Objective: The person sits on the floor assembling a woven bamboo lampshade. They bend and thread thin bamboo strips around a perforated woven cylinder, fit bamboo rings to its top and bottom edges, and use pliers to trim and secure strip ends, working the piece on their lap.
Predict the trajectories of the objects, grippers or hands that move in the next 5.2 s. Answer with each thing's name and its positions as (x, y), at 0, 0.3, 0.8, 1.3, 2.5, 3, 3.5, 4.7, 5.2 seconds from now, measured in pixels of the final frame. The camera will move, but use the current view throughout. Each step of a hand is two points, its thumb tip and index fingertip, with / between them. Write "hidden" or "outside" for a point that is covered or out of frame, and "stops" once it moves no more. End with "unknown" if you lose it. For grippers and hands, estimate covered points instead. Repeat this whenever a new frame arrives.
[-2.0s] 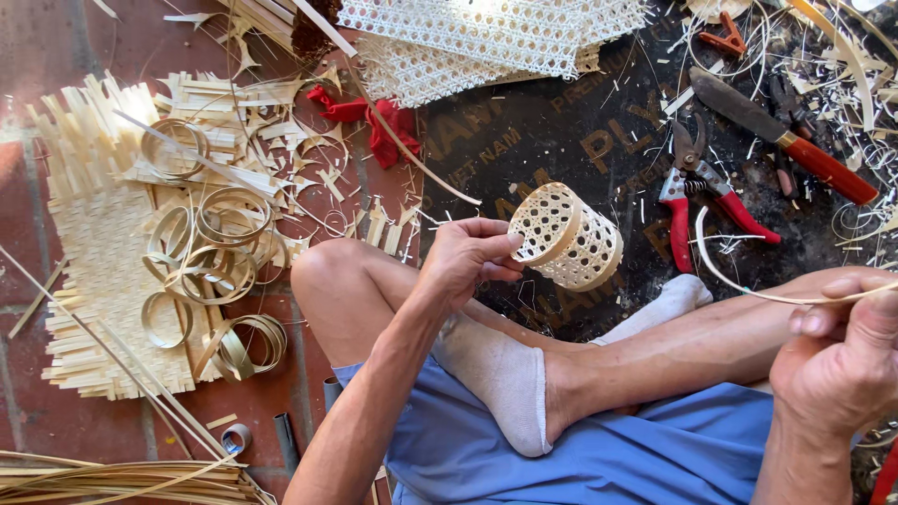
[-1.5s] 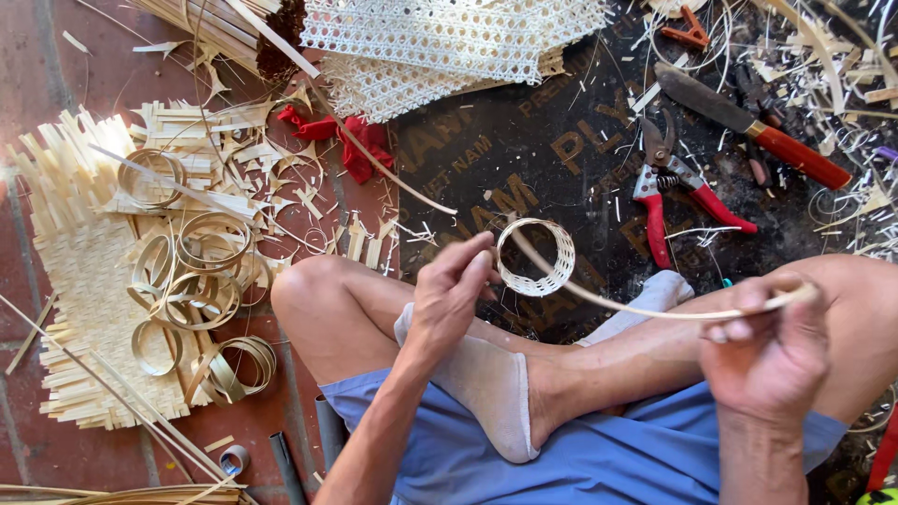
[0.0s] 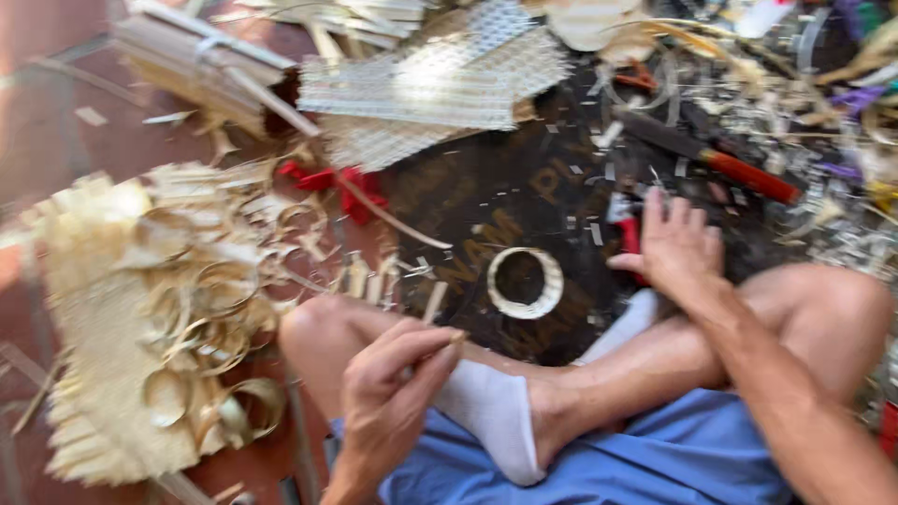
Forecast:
thin flat bamboo strip: (435, 302) (404, 297) (381, 295) (382, 296) (554, 371) (524, 272) (527, 266) (528, 277) (522, 271)
red-handled pruning shears: (624, 217) (630, 194) (511, 362) (523, 374) (633, 213) stops
left hand: (449, 359)/(450, 345) (437, 330)/(441, 321) (450, 339)/(445, 328) (444, 348)/(438, 337) (397, 376)/(412, 367) (505, 357)/(518, 334) (511, 344)/(517, 321) (496, 354)/(508, 326) (508, 344)/(505, 334)
right hand: (618, 261)/(661, 192) (627, 231)/(633, 216) (568, 383)/(534, 311) (567, 386)/(539, 343) (699, 321)/(665, 328) (558, 362)/(554, 341) (556, 364)/(550, 342) (539, 387)/(537, 356) (547, 369)/(544, 347)

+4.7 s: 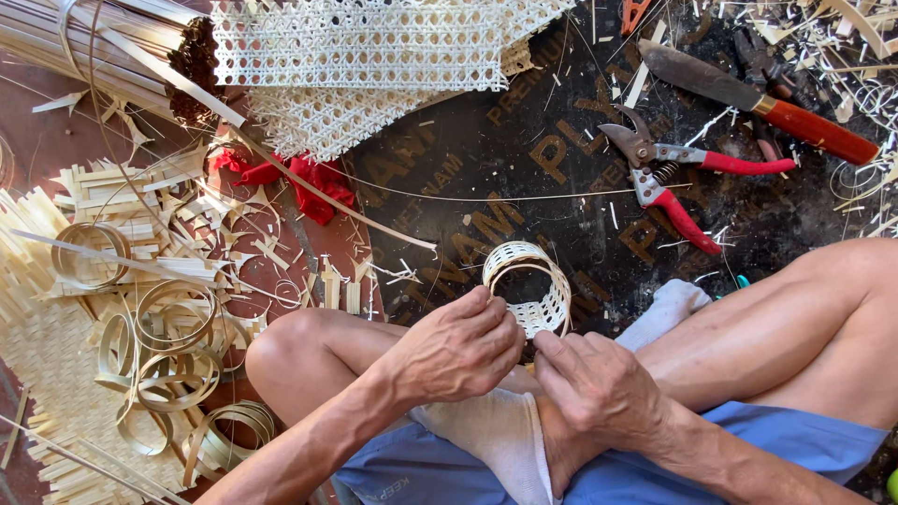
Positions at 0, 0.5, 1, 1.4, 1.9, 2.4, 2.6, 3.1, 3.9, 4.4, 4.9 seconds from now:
perforated woven bamboo cylinder: (526, 288) (520, 285) (514, 288) (508, 290) (506, 292) (505, 292) (508, 295) (505, 291) stops
thin flat bamboo strip: (530, 262) (523, 253) (516, 263) (511, 264) (506, 263) (507, 260) (509, 261) (506, 258) (503, 254) (503, 255) (503, 248)
left hand: (500, 360)/(512, 325) (513, 342)/(507, 329) (504, 347)/(500, 341) (502, 344)/(495, 336) (492, 351)/(496, 337) (488, 347)/(498, 327) stops
right hand: (552, 389)/(546, 355) (559, 367)/(554, 341) (558, 367)/(547, 342) (555, 365)/(545, 343) (552, 365)/(541, 341) (547, 371)/(546, 354) (547, 371)/(542, 350) (539, 363)/(536, 343) (538, 360)/(533, 341) (538, 363)/(533, 342) (536, 351)/(530, 331)

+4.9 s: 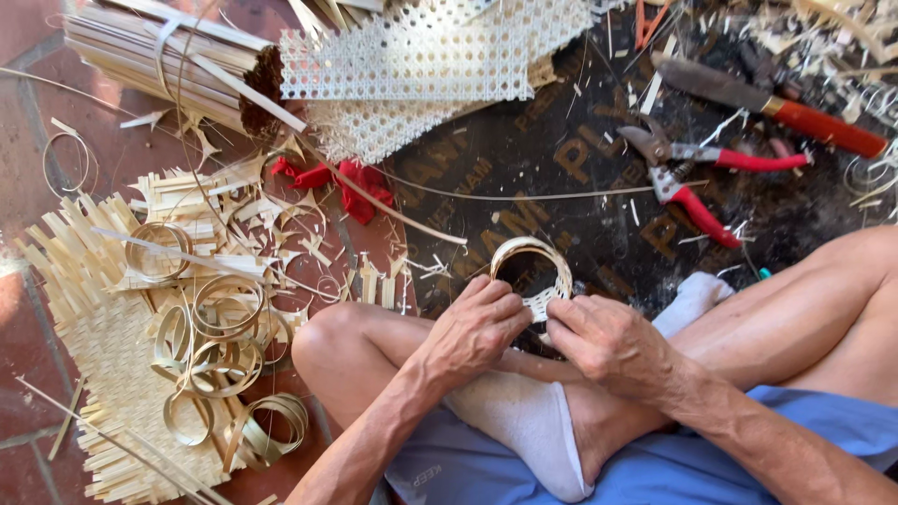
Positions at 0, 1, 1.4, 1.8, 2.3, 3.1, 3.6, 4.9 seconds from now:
perforated woven bamboo cylinder: (532, 279) (535, 266) (535, 274) (536, 291) (541, 297) (542, 295) (540, 306) (529, 392)
thin flat bamboo strip: (532, 245) (534, 240) (536, 245) (540, 268) (544, 278) (545, 276) (535, 270) (531, 371)
left hand: (516, 337)/(528, 318) (523, 339)/(524, 328) (521, 336)/(526, 323) (522, 355)/(533, 330) (522, 362)/(528, 343) (528, 357)/(538, 333) (532, 377)/(547, 351) (517, 498)/(522, 460)
right hand: (564, 343)/(558, 323) (506, 352)/(541, 300) (557, 308)/(559, 309) (574, 338)/(575, 333) (572, 352)/(564, 340) (577, 356)/(570, 344) (591, 329)/(576, 305) (612, 433)/(604, 417)

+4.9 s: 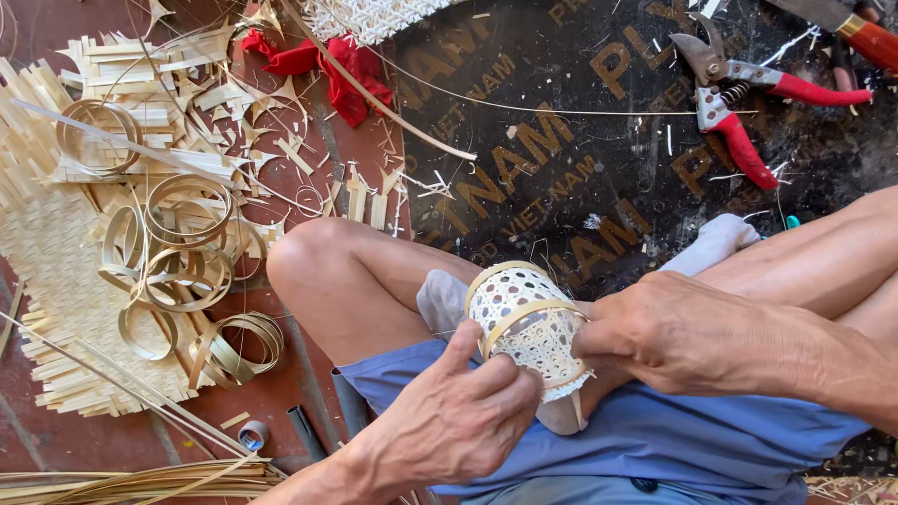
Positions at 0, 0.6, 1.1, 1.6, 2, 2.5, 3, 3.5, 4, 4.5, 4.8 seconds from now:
perforated woven bamboo cylinder: (530, 328) (514, 322) (508, 322) (500, 320) (500, 322) (510, 319) (517, 324) (511, 319) (521, 303) (563, 206) (580, 210)
thin flat bamboo strip: (535, 306) (513, 290) (510, 299) (497, 281) (496, 289) (509, 289) (524, 312) (513, 292) (530, 279) (568, 173) (582, 184)
left hand: (511, 432)/(518, 395) (497, 417)/(518, 376) (489, 426)/(516, 375) (461, 389)/(465, 361) (461, 418)/(482, 373) (490, 419)/(496, 397) (489, 438)/(500, 407) (502, 409)/(519, 371) (502, 404)/(527, 371) (549, 270)/(547, 263) (545, 271)/(543, 269)
right hand: (612, 373)/(605, 358) (586, 396)/(546, 363) (585, 398)/(554, 367) (559, 406)/(528, 375) (561, 407)/(528, 378) (586, 394)/(552, 363) (597, 406)/(548, 362) (600, 401)/(557, 364) (582, 385)/(571, 366) (581, 265)/(597, 258) (598, 257)/(611, 244)

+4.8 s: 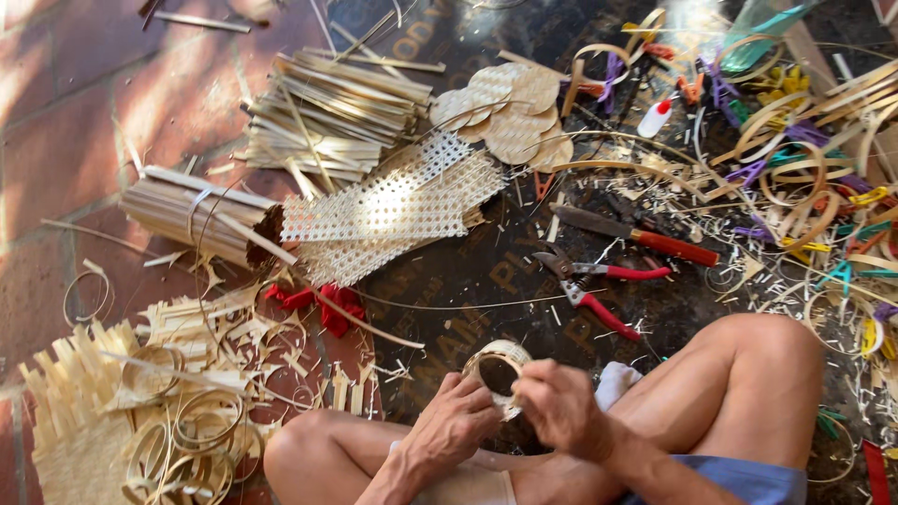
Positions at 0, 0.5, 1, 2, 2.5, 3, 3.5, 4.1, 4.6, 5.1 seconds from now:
perforated woven bamboo cylinder: (498, 376) (510, 412) (510, 412) (510, 412) (510, 412) (510, 412) (510, 412) (510, 412) (513, 398) (505, 388)
thin flat bamboo strip: (497, 356) (508, 347) (410, 381) (312, 377) (319, 400) (410, 409) (526, 468) (590, 460) (547, 413) (517, 453)
red-handled pruning shears: (578, 281) (578, 281) (578, 281) (514, 448) (531, 465) (557, 290) stops
left hand: (492, 431)/(490, 428) (488, 400)/(484, 385) (408, 396)/(419, 373) (430, 428)/(415, 424) (425, 436)/(413, 434) outside outside (459, 474)/(474, 451) (500, 447)/(499, 435) (405, 417)/(433, 391)
right hand: (511, 409)/(514, 397) (554, 386)/(547, 367) (562, 310)/(567, 239) (527, 453)/(499, 384) (534, 456)/(517, 416) (548, 327)/(546, 292) (645, 471)/(618, 474) (715, 503)/outside (700, 412)/(670, 422) (640, 425)/(622, 451)

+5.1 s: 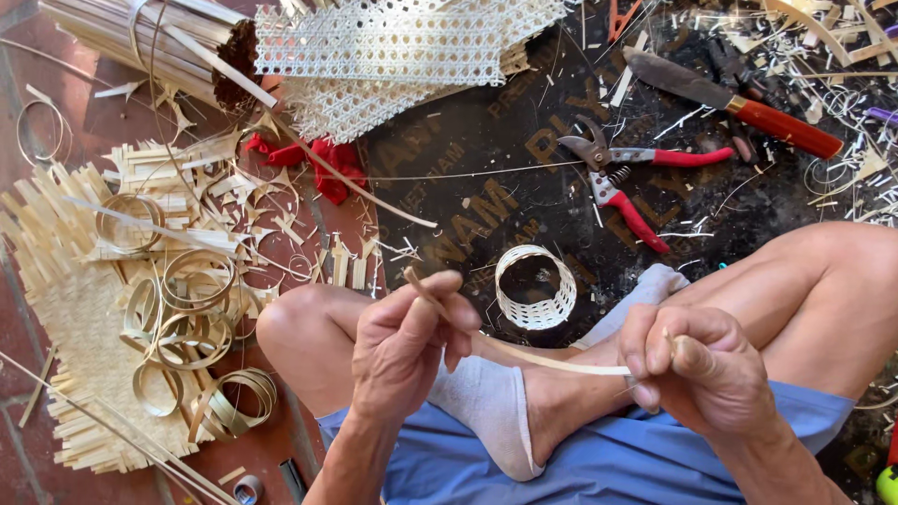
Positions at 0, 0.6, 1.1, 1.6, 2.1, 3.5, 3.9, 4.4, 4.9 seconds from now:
perforated woven bamboo cylinder: (536, 288) (536, 288) (535, 289) (532, 288) (526, 289) (521, 288) (525, 279) (527, 273) (523, 270)
thin flat bamboo strip: (540, 361) (555, 325) (534, 267) (531, 263) (524, 266) (521, 270) (532, 259) (538, 250) (536, 252)
left hand: (411, 309)/(447, 281) (512, 434)/(528, 420) (521, 366)/(537, 344) (522, 345)/(527, 335) (506, 336)/(506, 332) (505, 350)/(510, 340) (512, 344)/(512, 335) (516, 337)/(520, 326) (517, 337)/(515, 328)
right hand: (698, 347)/(665, 370) (633, 401)/(631, 389) (581, 352)/(580, 338) (576, 352)/(573, 337) (571, 357)/(567, 341) (557, 359)/(544, 331) (548, 345)/(546, 326) (544, 313)/(537, 297) (546, 317)/(546, 314)

